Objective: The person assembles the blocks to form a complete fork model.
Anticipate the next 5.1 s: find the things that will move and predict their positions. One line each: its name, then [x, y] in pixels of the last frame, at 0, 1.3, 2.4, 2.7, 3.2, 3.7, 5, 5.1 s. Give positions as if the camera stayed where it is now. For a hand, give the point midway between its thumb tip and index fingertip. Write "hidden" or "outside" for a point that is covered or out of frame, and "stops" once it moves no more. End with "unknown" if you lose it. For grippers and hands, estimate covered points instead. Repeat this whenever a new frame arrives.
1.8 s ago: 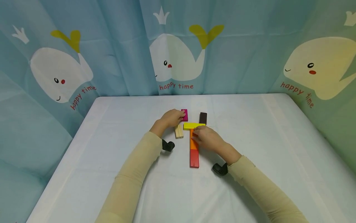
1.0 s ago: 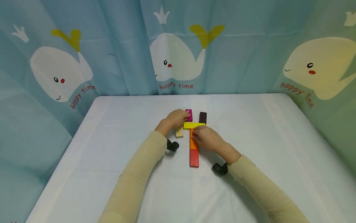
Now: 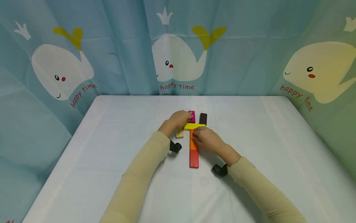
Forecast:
left hand: [199, 119] [200, 122] [201, 122] [201, 122] [201, 123] [202, 122] [188, 124] [187, 126]

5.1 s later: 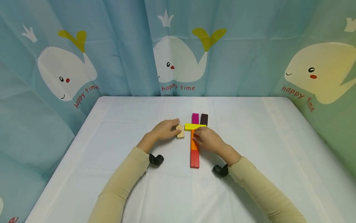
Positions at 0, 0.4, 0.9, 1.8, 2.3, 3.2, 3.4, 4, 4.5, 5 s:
natural wood block: [180, 132] [180, 132] [180, 132] [179, 129] [178, 127] [179, 122] [179, 122] [180, 119] stops

